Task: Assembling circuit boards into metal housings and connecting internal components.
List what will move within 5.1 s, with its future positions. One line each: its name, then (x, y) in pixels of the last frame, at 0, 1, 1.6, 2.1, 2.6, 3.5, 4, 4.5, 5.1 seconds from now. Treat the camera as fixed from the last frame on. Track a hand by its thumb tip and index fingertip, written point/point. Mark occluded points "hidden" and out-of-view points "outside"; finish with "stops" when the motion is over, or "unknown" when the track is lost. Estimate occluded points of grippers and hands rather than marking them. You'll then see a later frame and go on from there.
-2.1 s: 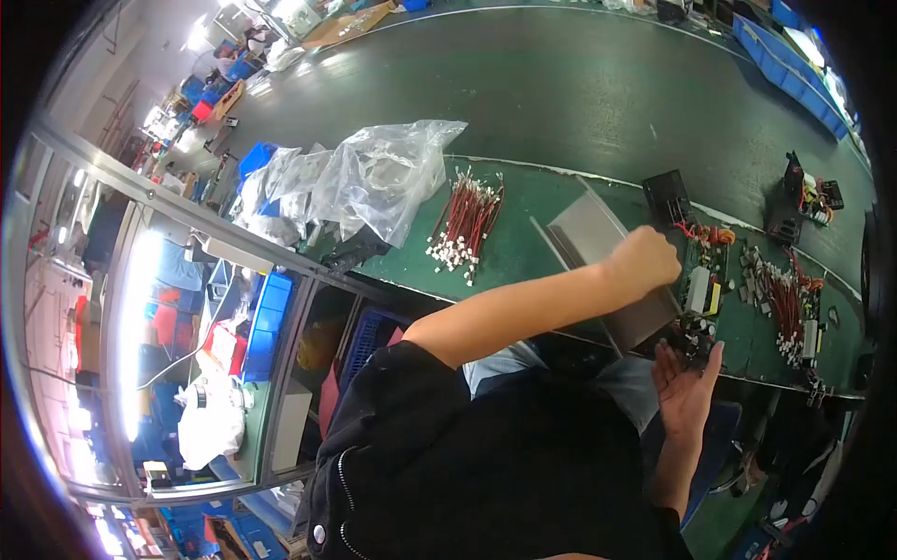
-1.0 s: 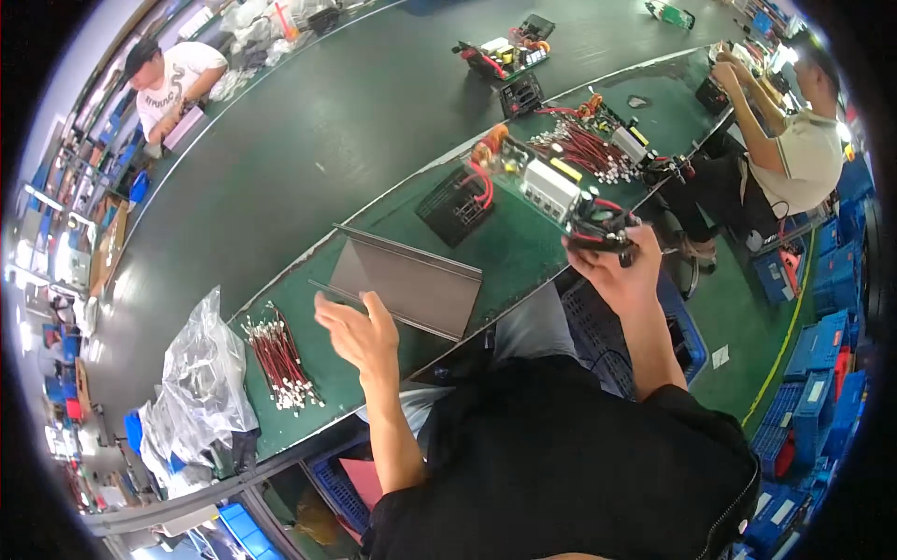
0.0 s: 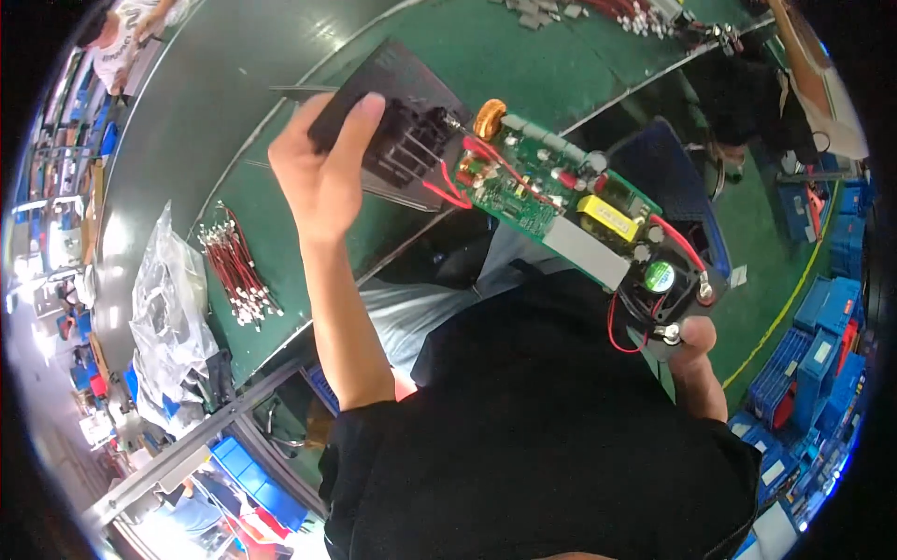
green circuit board with fan and black end panels: (561, 203) (541, 207) (542, 197) (540, 188) (534, 182) (506, 160) (494, 148) (482, 137) (487, 140)
gray ribbed metal housing: (367, 175) (367, 175) (367, 175) (367, 175) (367, 175) (337, 165) (348, 144) (352, 118) (352, 118)
left hand: (371, 101)/(366, 103) (363, 98)/(360, 98) (322, 173)/(318, 135) (333, 178)/(338, 142) (324, 169)/(319, 144) (248, 169)/(238, 165) (258, 146)/(248, 157) (417, 168)/(405, 156) (384, 169)/(382, 163)
right hand: (693, 323)/(654, 244) (663, 313)/(627, 243) (638, 296)/(615, 248) (628, 268)/(605, 226) (639, 272)/(603, 218) (617, 263)/(578, 208) (617, 215)/(590, 198) (623, 206)/(573, 162) (619, 219)/(577, 180)

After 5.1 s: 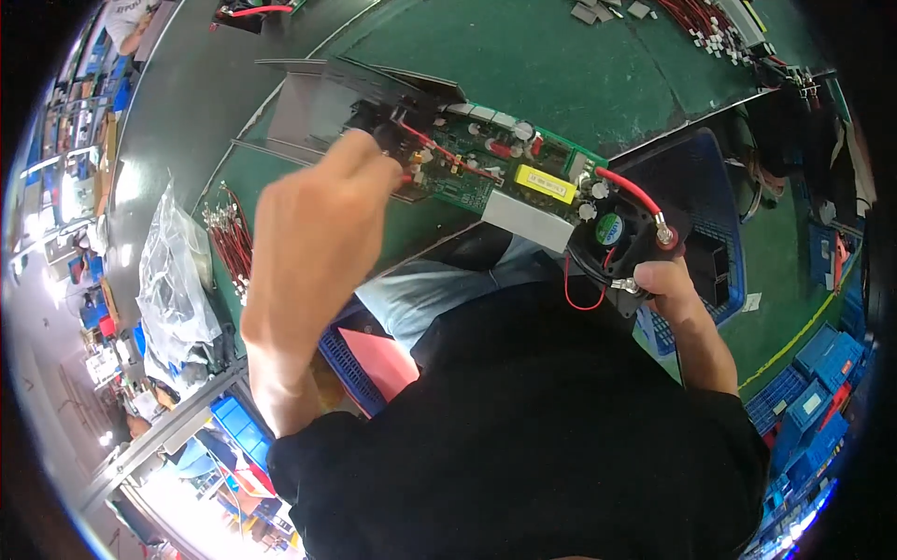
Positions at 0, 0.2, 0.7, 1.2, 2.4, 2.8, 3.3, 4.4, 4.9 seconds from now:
green circuit board with fan and black end panels: (507, 171) (516, 163) (432, 140) (348, 86) hidden hidden hidden hidden hidden
gray ribbed metal housing: (350, 119) (350, 119) (399, 127) (411, 81) outside outside outside outside hidden
green circuit board with fan and black end panels: (259, 7) (259, 7) (259, 7) (259, 7) (241, 47) (252, 52) (344, 102) (413, 146) (413, 146)
left hand: (384, 188)/(383, 180) (385, 161)/(363, 114) (266, 113)/(282, 117) (288, 82)/(292, 72) (350, 228)/(336, 227) (222, 34)/(205, 55) (260, 150)/(236, 173) (607, 66)/(615, 48) (370, 230)/(366, 225)
right hand: (640, 275)/(606, 206) (638, 275)/(610, 211) (576, 245)/(560, 224) (562, 203)/(542, 186) outside outside outside (625, 19)/(631, 16) (649, 31)/(640, 13)

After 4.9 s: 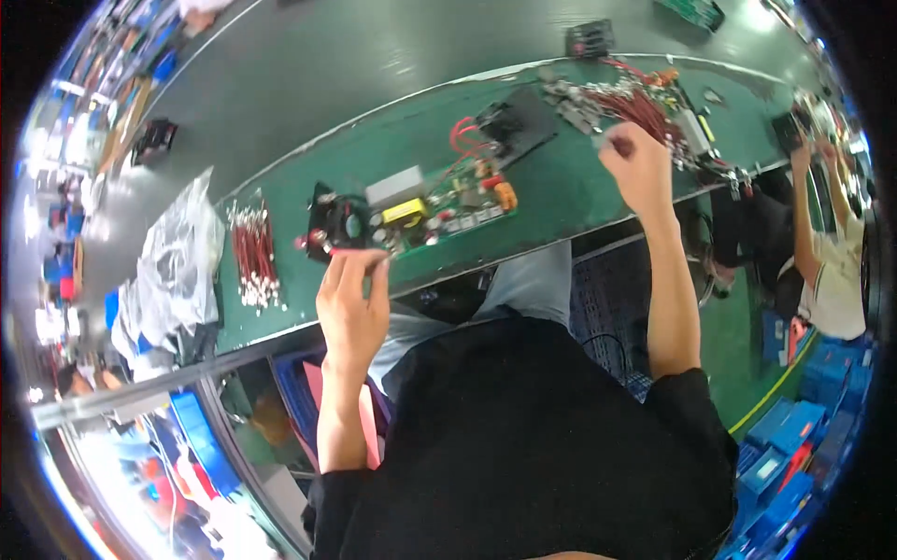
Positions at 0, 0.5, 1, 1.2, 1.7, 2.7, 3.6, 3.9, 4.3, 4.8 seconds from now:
small gray insulating pad: (601, 141) (529, 251) (474, 232) (447, 225) (443, 227) hidden (459, 226) stops
small gray insulating pad: hidden hidden hidden hidden hidden hidden hidden hidden (576, 101) (597, 122)
left hand: (384, 265)/(383, 261) (449, 236)/(449, 225) (441, 232)/(436, 202) (439, 236)/(431, 202) (440, 236)/(420, 199) (438, 218)/(383, 183) (575, 129)/(576, 121) (569, 134)/(575, 121) (519, 253)/(532, 226) (473, 274)/(486, 246)
right hand: (608, 147)/(605, 132) (549, 248)/(539, 238) (497, 238)/(485, 229) (475, 229)/(457, 214) (479, 223)/(465, 200) (460, 232)/(450, 186) (614, 196)/(619, 182) (603, 146)/(605, 135) (585, 119)/(585, 108) (603, 123)/(608, 115)

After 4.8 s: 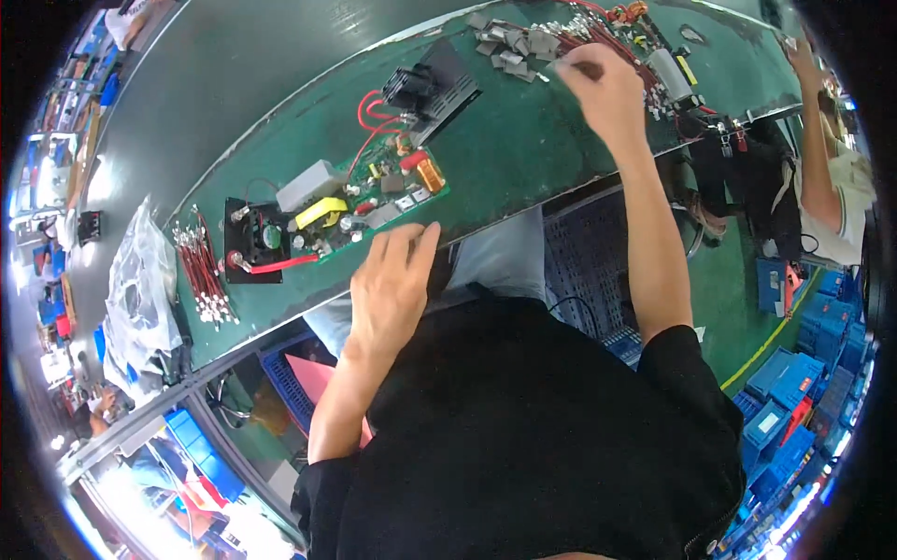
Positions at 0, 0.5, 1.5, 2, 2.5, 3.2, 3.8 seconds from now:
green circuit board with fan and black end panels: (353, 200) (353, 200) (355, 192) (356, 189) (362, 193) (332, 136) (332, 136)
small gray insulating pad: (383, 216) (383, 216) hidden hidden (395, 210) (399, 172) (403, 140)
small gray insulating pad: (558, 67) (590, 69) (420, 196) (416, 194) (425, 196) (421, 155) (418, 121)
left hand: (417, 260)/(427, 227) (397, 241)/(403, 217) (405, 208)/(401, 204) (400, 204)/(372, 178) (286, 245)/(277, 244) (275, 246)/(240, 235) (423, 348)/(410, 336)
right hand: (563, 68)/(570, 59) (597, 64)/(600, 57) (451, 196)/(441, 148) (459, 208)/(468, 149) (509, 215)/(539, 170) (611, 326)/(617, 328) (644, 323)/(645, 326)

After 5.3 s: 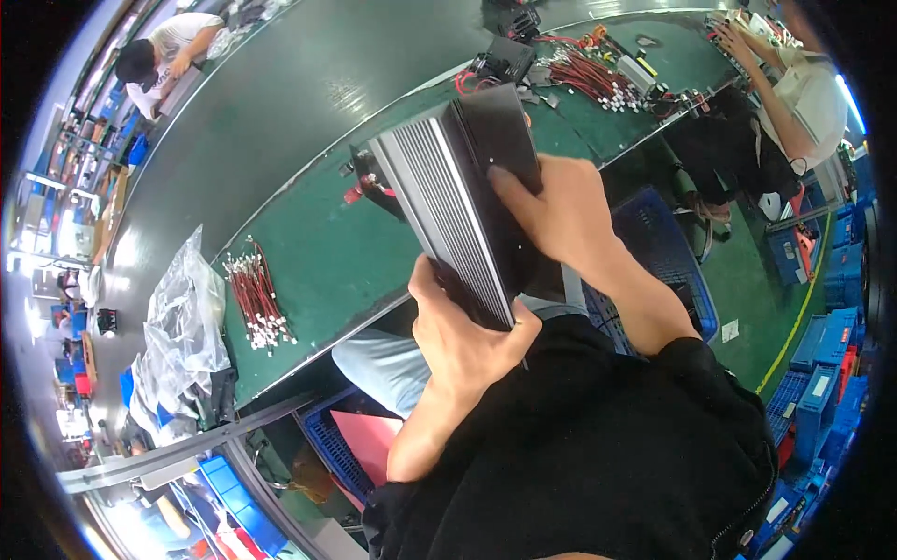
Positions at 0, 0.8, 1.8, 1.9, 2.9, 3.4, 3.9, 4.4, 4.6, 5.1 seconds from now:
green circuit board with fan and black end panels: (385, 175) (469, 136) (493, 174) (490, 176) (545, 248) (523, 260) (520, 261) (512, 266) stops
gray ribbed metal housing: (460, 203) (311, 272) (445, 192) stops
small gray insulating pad: hidden hidden hidden hidden (536, 209) (513, 214) (510, 217) (507, 220) (503, 223) (501, 226)
small gray insulating pad: hidden hidden hidden hidden (507, 201) (483, 204) (480, 207) stops
left hand: (514, 300)/(425, 252) (298, 303)/(275, 297) (369, 242)/(316, 248) (370, 231)/(312, 239) (399, 178)/(387, 180) (362, 181)/(359, 177) (354, 178)/(354, 174) (328, 227)/(324, 196) (309, 231)/(309, 202) (303, 248)/(314, 214)
right hand: (498, 177)/(517, 176) (414, 161)/(394, 175) (570, 232)/(563, 210) (558, 242)/(564, 216) (678, 296)/(633, 250) (648, 320)/(616, 274) (650, 321)/(620, 275) (633, 332)/(599, 269) stops

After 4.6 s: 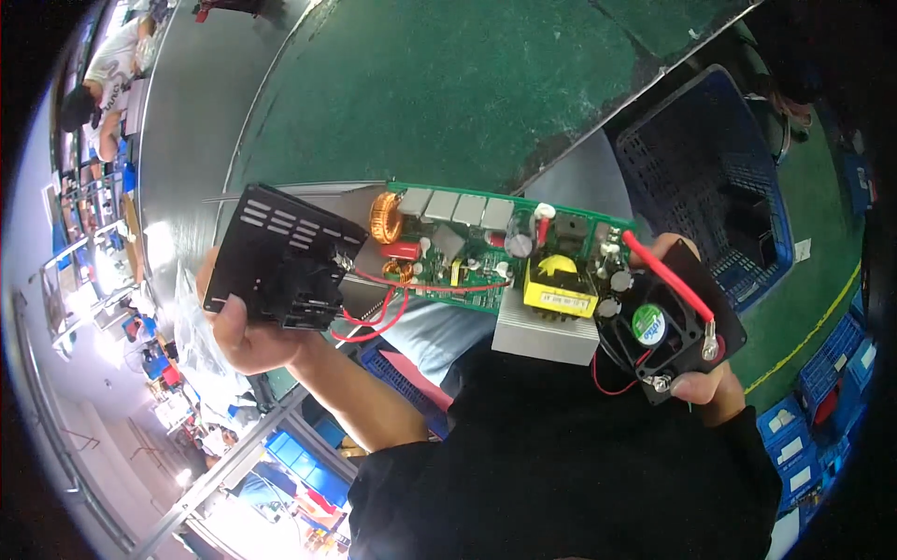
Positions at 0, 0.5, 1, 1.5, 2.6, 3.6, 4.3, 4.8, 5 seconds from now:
green circuit board with fan and black end panels: (502, 259) (498, 260) (495, 261) (436, 239) (366, 215) (336, 213) (320, 203) (302, 175) (301, 181)
gray ribbed metal housing: (334, 199) (334, 199) (344, 203) (357, 217) (294, 194) (310, 174) (311, 161) (305, 136) (295, 159)
left hand: (225, 307)/(221, 256) (226, 332)/(225, 279) (215, 252)/(211, 245) (238, 234)/(241, 213) (285, 237)/(251, 229) (300, 221)/(283, 205) (293, 209)/(295, 209) (270, 187)/(259, 169) (181, 177)/(214, 146)
right hand: (671, 390)/(649, 260) (672, 400)/(649, 254) (679, 393)/(646, 256) (600, 369)/(589, 209) (509, 354)/(526, 195) (475, 344)/(477, 262) (426, 310)/(415, 238) (399, 285)/(400, 221) (412, 291)/(417, 235)

